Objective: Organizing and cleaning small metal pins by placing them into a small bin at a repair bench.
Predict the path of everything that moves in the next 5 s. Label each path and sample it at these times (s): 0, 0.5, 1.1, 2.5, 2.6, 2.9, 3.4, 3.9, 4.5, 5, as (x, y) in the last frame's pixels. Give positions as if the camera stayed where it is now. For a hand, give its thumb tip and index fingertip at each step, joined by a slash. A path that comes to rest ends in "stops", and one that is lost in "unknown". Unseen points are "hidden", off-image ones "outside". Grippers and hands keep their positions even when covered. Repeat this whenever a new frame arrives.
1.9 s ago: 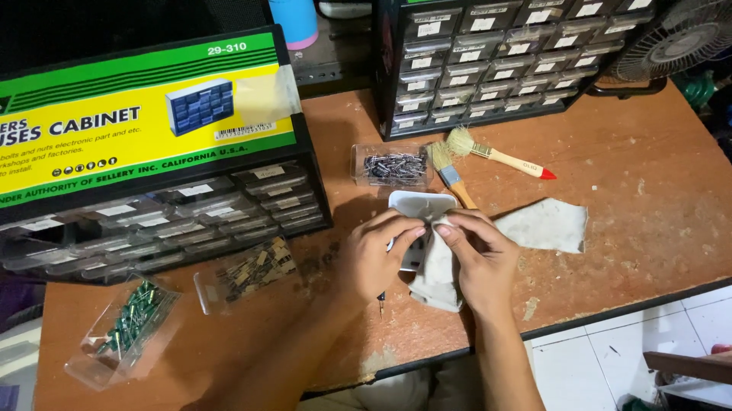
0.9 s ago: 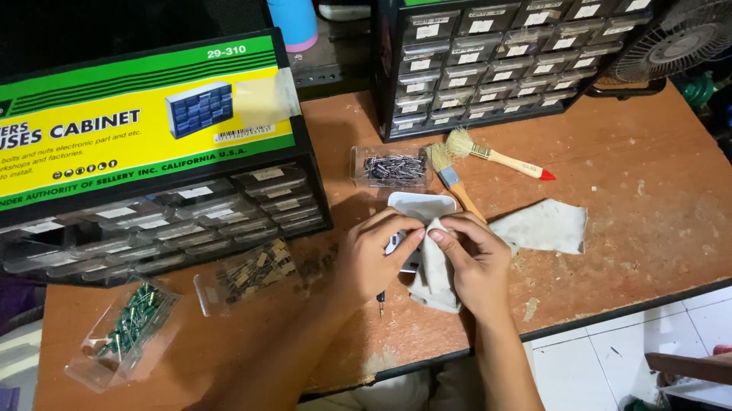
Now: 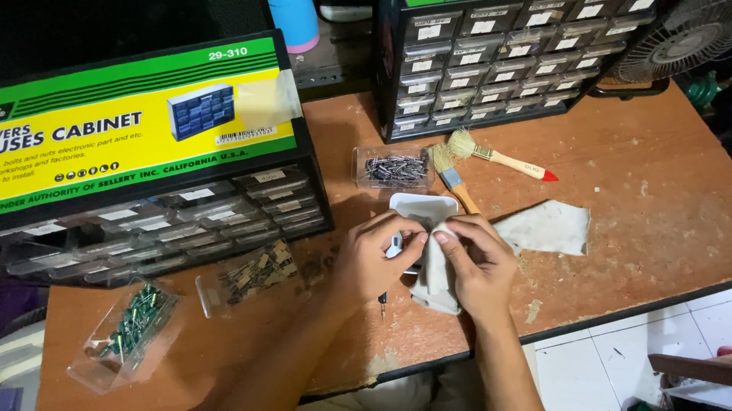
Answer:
grey-white wiping cloth: (437, 273) (437, 273) (439, 277) (450, 269) (450, 268) (451, 267) (433, 268) (427, 269) (436, 272) (439, 273)
small dark capacitor with metal pins: hidden hidden hidden hidden hidden hidden (405, 210) (417, 223) (445, 225) (443, 222)
left hand: (425, 234)/(424, 233) (424, 236)/(423, 235) (424, 240)/(425, 237) (422, 170)/(414, 174) (409, 163)/(403, 151) (392, 178)/(412, 170) (401, 195)/(407, 169) (412, 208)/(415, 193) (432, 219)/(442, 204) (430, 223)/(433, 212)
right hand: (438, 233)/(439, 227) (430, 236)/(428, 231) (427, 246)/(431, 239) (473, 222)/(477, 216) (472, 223)/(477, 218) (478, 220)/(482, 217) (441, 231)/(446, 222) (415, 239)/(426, 224) (442, 233)/(448, 225) (440, 237)/(448, 227)

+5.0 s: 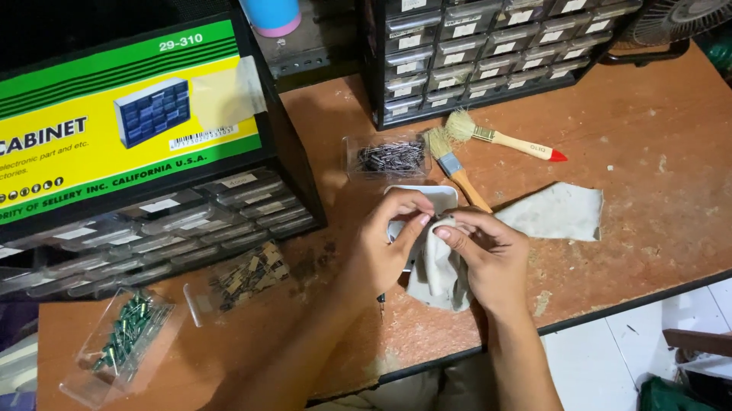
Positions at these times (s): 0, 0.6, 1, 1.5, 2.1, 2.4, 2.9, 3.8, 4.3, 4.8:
grey-white wiping cloth: (439, 268) (445, 268) (438, 267) (442, 267) (436, 270) (439, 269) (446, 266) (458, 249) (452, 245) (455, 252)
small white plastic tray: (419, 221) (419, 221) (419, 221) (419, 221) (419, 221) (419, 221) (419, 221) (419, 221) (402, 227) (413, 226)
larger black capacitor: (381, 298) (381, 298) (381, 298) (381, 298) (381, 298) (381, 298) (381, 298) (381, 298) (381, 298) (361, 273)
left hand: (427, 217)/(430, 205) (434, 221)/(426, 214) (429, 215)/(429, 211) (434, 221)/(423, 208) (430, 216)/(424, 200) (436, 223)/(434, 205) (439, 225)/(443, 220) (390, 145)/(390, 150) (380, 307)/(378, 247) (374, 273)/(343, 232)
right hand: (440, 230)/(447, 219) (449, 230)/(452, 223) (432, 223)/(441, 216) (442, 224)/(446, 220) (432, 222)/(440, 216) (444, 225)/(450, 218) (456, 218)/(462, 210) (492, 204)/(496, 202) (492, 206)/(497, 200) (493, 210)/(501, 203)

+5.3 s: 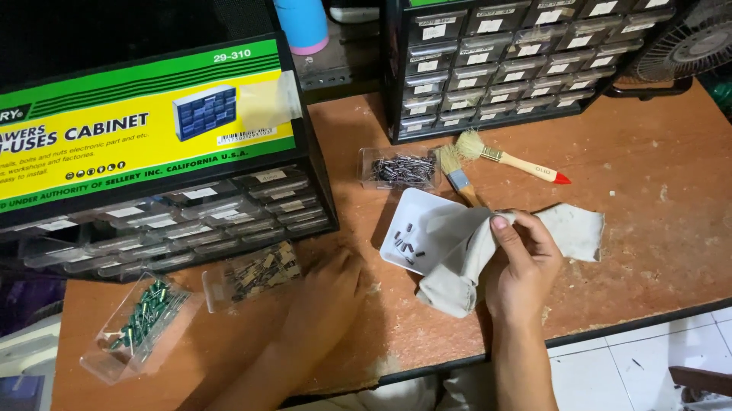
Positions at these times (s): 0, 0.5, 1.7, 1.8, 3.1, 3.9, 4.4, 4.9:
grey-white wiping cloth: (460, 260) (460, 260) (453, 257) (451, 257) (441, 260) (442, 243) (431, 239) (428, 241)
small dark capacitor with metal pins: hidden hidden (431, 205) (426, 207) (425, 231) (421, 219) (407, 211) (407, 210)
left hand: (359, 279)/(358, 269) (368, 221)/(385, 213) (434, 208)/(430, 197) (430, 211)/(427, 200) (424, 226)/(425, 216) (415, 220)/(415, 214) (406, 215)/(405, 208) (406, 212)/(404, 207)
right hand: (496, 221)/(504, 215) (490, 216)/(497, 212) (482, 218)/(489, 211) (481, 217)/(487, 210) (431, 247)/(444, 226) (465, 229)/(446, 215) (433, 218)/(429, 199) (427, 207)/(415, 206)

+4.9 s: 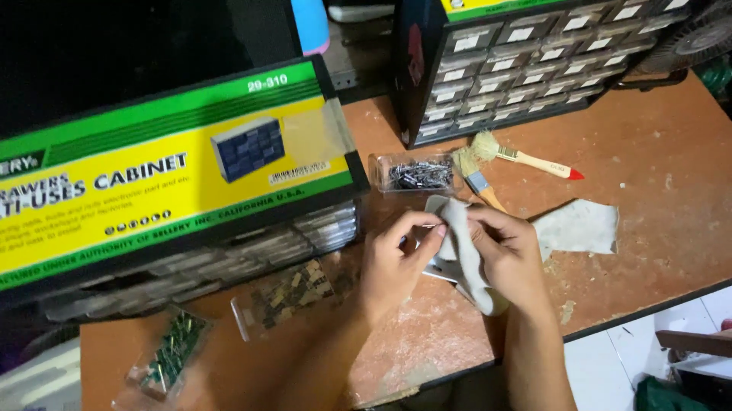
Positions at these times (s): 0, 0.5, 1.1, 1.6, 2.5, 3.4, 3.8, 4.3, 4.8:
small dark capacitor with metal pins: (444, 225) (459, 239) (456, 237) (455, 221) hidden hidden (463, 213) (451, 229) (440, 229)
left hand: (442, 226)/(441, 222) (455, 237)/(454, 227) (454, 237)/(451, 229) (464, 259)/(472, 248) (384, 223)/(387, 222) (454, 298)/(457, 307) (442, 309)/(443, 323) (442, 237)/(443, 222) (432, 228)/(433, 225)
right hand: (460, 219)/(447, 219) (474, 234)/(465, 240) (466, 240)/(459, 236) (478, 229)/(476, 214) (474, 228)/(474, 219) (477, 227)/(476, 219) (487, 222)/(480, 210) (469, 230)/(467, 222) (473, 232)/(470, 220)

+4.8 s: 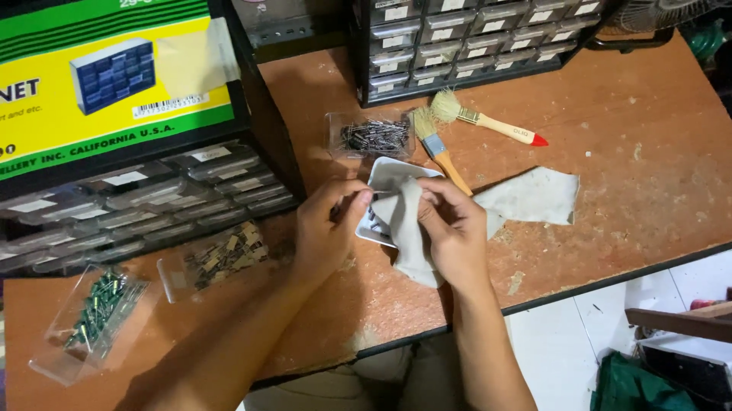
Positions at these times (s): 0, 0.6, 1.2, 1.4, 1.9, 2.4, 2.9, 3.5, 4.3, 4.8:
grey-white wiping cloth: (409, 228) (403, 234) (399, 230) (402, 229) (406, 227) (407, 229) (404, 229) (444, 221) (426, 220) (411, 221)
small dark capacitor with metal pins: (379, 193) (381, 205) (382, 206) (388, 207) (388, 206) (389, 205) (390, 204) hidden hidden hidden
left hand: (370, 191)/(371, 188) (374, 202)/(378, 198) (376, 209)/(381, 200) (383, 208)/(380, 198) (392, 217)/(384, 194) (392, 218)/(382, 218) (383, 209)/(386, 205) (382, 145)/(376, 147) (362, 205)/(384, 178) (372, 195)/(369, 178)
right hand: (414, 197)/(412, 185) (400, 215)/(398, 201) (397, 201)/(395, 201) (401, 204)/(399, 201) (404, 205)/(403, 195) (407, 203)/(408, 195) (403, 209)/(404, 202) (474, 187)/(470, 183) (445, 191)/(445, 187) (422, 190)/(417, 182)

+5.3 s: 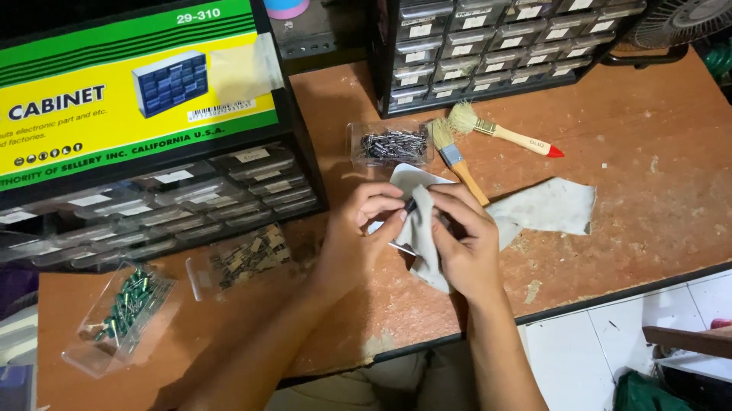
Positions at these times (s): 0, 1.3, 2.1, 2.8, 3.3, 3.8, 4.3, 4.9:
grey-white wiping cloth: (424, 237) (426, 238) (432, 243) (424, 241) (429, 238) (426, 238) (418, 243) (488, 223)
left hand: (407, 216)/(400, 190) (406, 208)/(400, 190) (405, 212)/(391, 199) (405, 208)/(406, 197) (410, 217)/(405, 202) (410, 221)/(407, 198) (410, 218)/(405, 208) (390, 119)/(387, 118)
right hand: (422, 212)/(418, 197) (430, 207)/(426, 199) (430, 222)/(428, 211) (421, 209)/(420, 207) (420, 210)/(418, 213) (415, 216)/(413, 211) (414, 221)/(416, 217) (530, 188)/(532, 189)

